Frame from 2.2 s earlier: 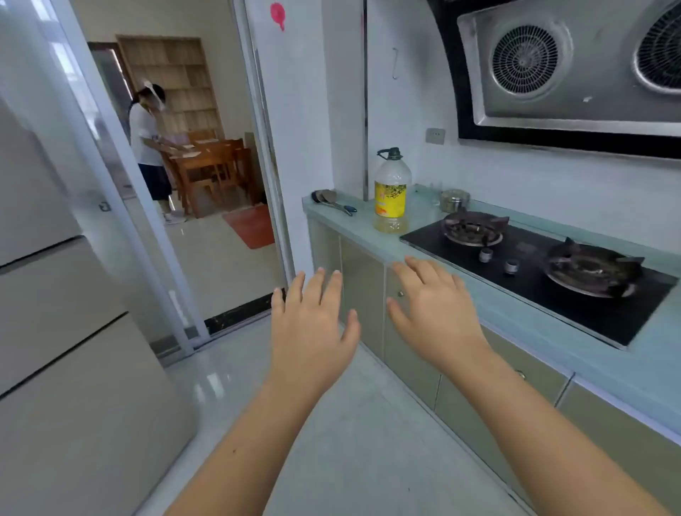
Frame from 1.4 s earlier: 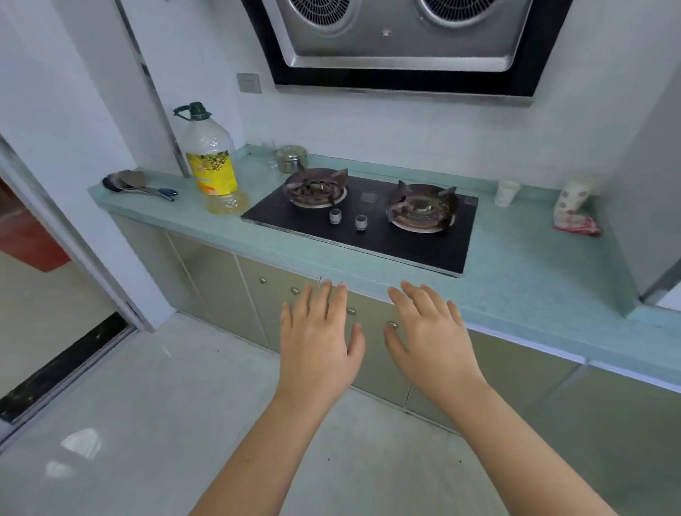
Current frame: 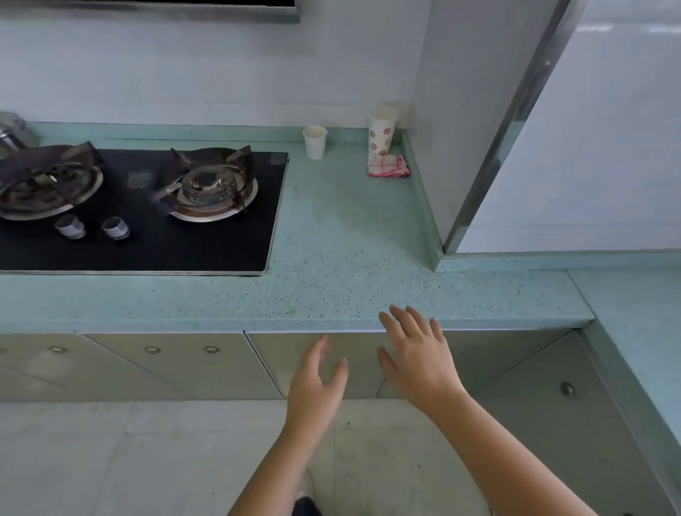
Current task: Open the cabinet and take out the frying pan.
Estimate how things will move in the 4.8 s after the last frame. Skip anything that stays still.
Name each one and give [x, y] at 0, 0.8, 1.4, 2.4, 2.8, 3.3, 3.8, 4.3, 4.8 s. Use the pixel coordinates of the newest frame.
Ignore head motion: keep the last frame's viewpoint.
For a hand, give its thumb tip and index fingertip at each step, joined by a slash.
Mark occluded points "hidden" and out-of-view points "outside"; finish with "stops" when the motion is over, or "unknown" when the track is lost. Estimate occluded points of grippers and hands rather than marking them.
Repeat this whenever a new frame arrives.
olive-green cabinet door: [353, 364] [353, 364] [316, 351] [341, 375] [332, 396] [297, 433] [240, 445] [233, 422] [201, 397]
left hand: [344, 357]/[332, 329] [344, 338]/[335, 327] [346, 334]/[341, 323] [347, 357]/[332, 351] [338, 393]/[322, 378] [300, 427]/[283, 405] [240, 445]/[223, 420] [228, 442]/[196, 416] [313, 402]/[299, 383]
right hand: [384, 361]/[389, 324] [351, 328]/[354, 308] [349, 327]/[352, 305] [345, 336]/[352, 310] [338, 364]/[341, 326] [321, 355]/[323, 319] [307, 356]/[315, 317] [309, 355]/[319, 318] [338, 385]/[343, 363]

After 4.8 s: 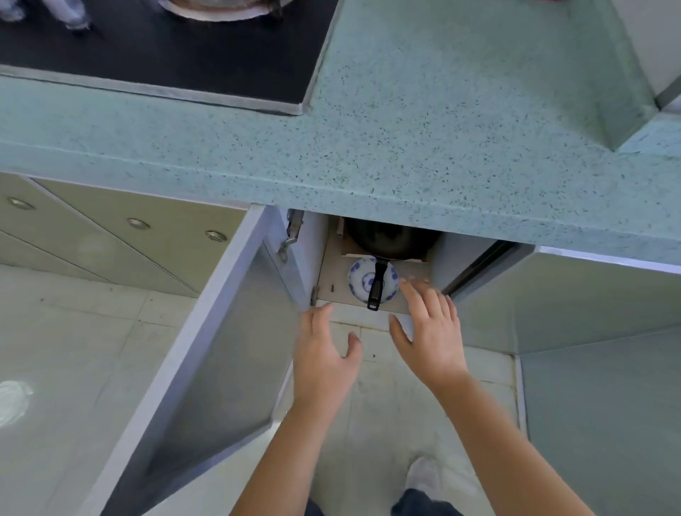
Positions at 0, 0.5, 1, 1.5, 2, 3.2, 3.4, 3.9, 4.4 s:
black frying pan: [390, 234] [390, 234] [390, 234] [395, 278] [392, 277] [378, 291] [376, 309] [370, 349] outside
left hand: [352, 331]/[333, 301] [370, 297]/[355, 281] [380, 290]/[372, 275] [383, 295]/[381, 280] [380, 299]/[380, 278] [378, 316]/[374, 291] [377, 338]/[372, 307] [373, 390]/[367, 349] [373, 473]/[364, 423]
right hand: [393, 314]/[402, 284] [392, 289]/[394, 277] [379, 277]/[383, 265] [375, 277]/[381, 265] [372, 275]/[375, 269] [367, 290]/[366, 283] [367, 308]/[366, 302] [358, 350]/[356, 335] [352, 419]/[349, 403]

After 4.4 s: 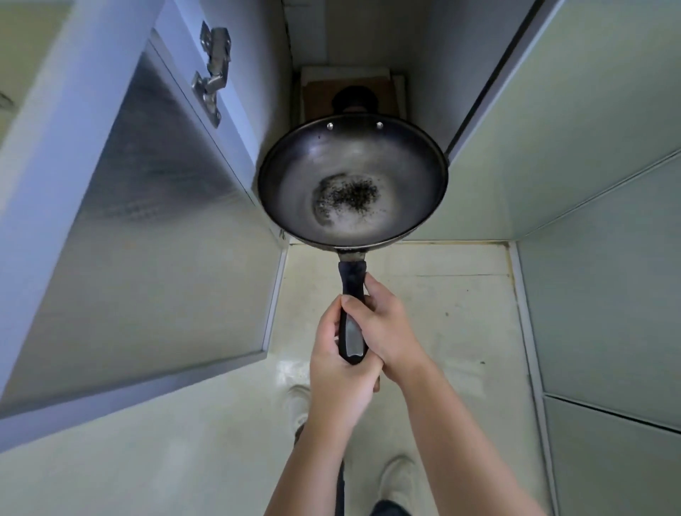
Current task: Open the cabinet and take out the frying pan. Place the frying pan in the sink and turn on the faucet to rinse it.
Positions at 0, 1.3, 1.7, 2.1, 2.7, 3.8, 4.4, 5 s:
black frying pan: [353, 184] [680, 381] hidden hidden hidden hidden hidden hidden

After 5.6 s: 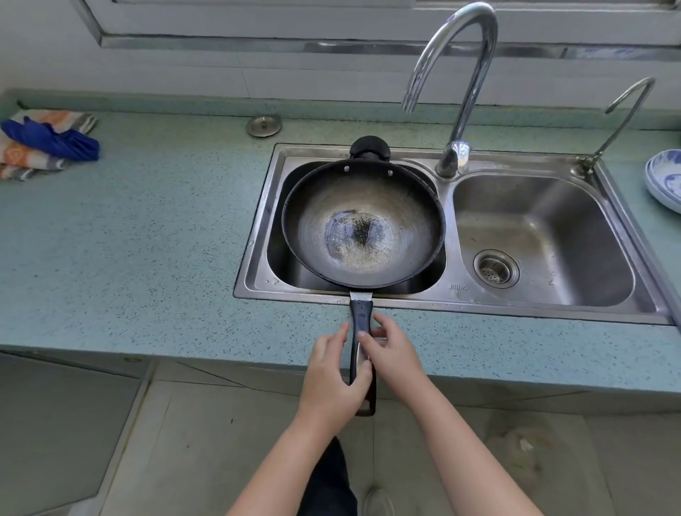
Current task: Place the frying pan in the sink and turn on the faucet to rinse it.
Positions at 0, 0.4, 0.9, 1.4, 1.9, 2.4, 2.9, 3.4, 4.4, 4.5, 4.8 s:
left hand: [372, 360]/[350, 320] [385, 282]/[373, 255] [430, 253]/[426, 240] [449, 247]/[442, 238] [449, 255]/[443, 242] [453, 255]/[445, 244] [425, 279]/[420, 264] [383, 339]/[365, 302] [382, 362]/[367, 341] [377, 366]/[360, 343] [366, 374]/[354, 351]
right hand: [359, 330]/[366, 308] [411, 272]/[428, 247] [456, 213]/[468, 188] [463, 192]/[459, 166] [459, 186]/[460, 160] [465, 172]/[465, 165] [450, 247]/[452, 219] [403, 321]/[409, 290] [352, 339]/[365, 316] [347, 338]/[364, 315] [339, 340]/[358, 317]

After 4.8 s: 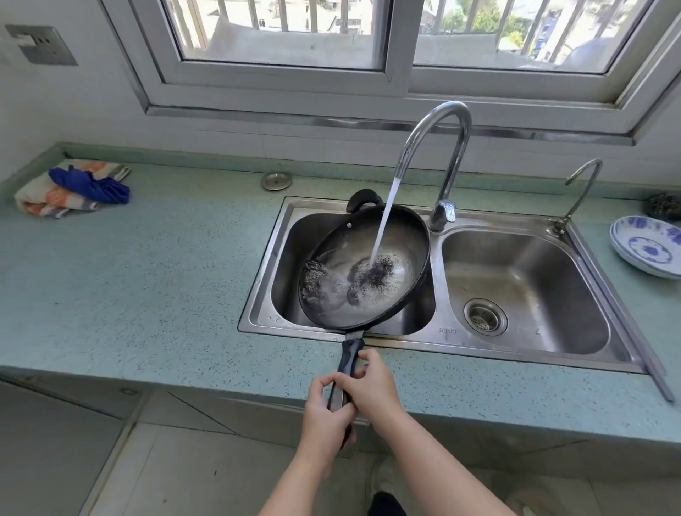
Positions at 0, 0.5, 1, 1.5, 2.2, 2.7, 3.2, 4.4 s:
black frying pan: [364, 268] [365, 270] [352, 270] [346, 268] [365, 266] [365, 259] stops
left hand: [358, 406]/[347, 384] [375, 403]/[358, 379] [354, 390]/[336, 364] [349, 395]/[333, 362] [362, 410]/[350, 377] [349, 406]/[337, 374] [334, 379]/[329, 352] [358, 405]/[356, 394]
right hand: [334, 372]/[352, 352] [344, 372]/[358, 353] [337, 376]/[343, 358] [336, 381]/[337, 360] [351, 363]/[340, 369] [340, 349]/[330, 355] [331, 347]/[324, 356] [344, 352]/[364, 358]

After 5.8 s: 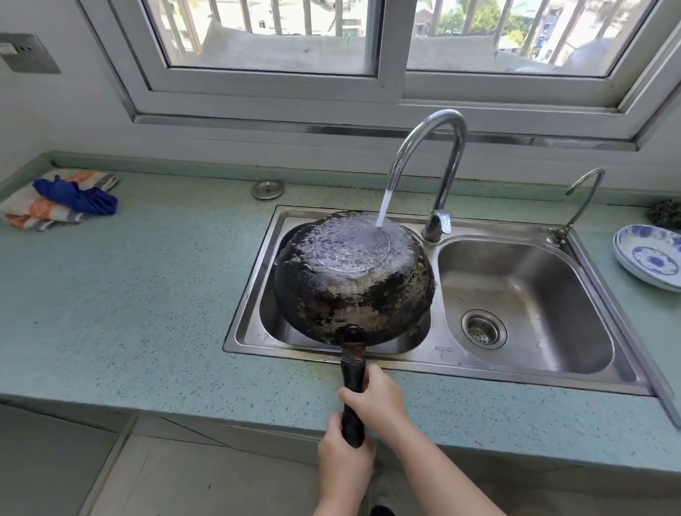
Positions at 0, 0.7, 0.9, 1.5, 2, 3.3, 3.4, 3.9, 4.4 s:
black frying pan: [354, 277] [371, 267] stops
left hand: [372, 436]/[360, 431] [378, 413]/[368, 410] [377, 414]/[367, 412] stops
right hand: [342, 388]/[356, 385] [353, 371]/[369, 372] [352, 370]/[367, 369] [347, 369]/[366, 370] stops

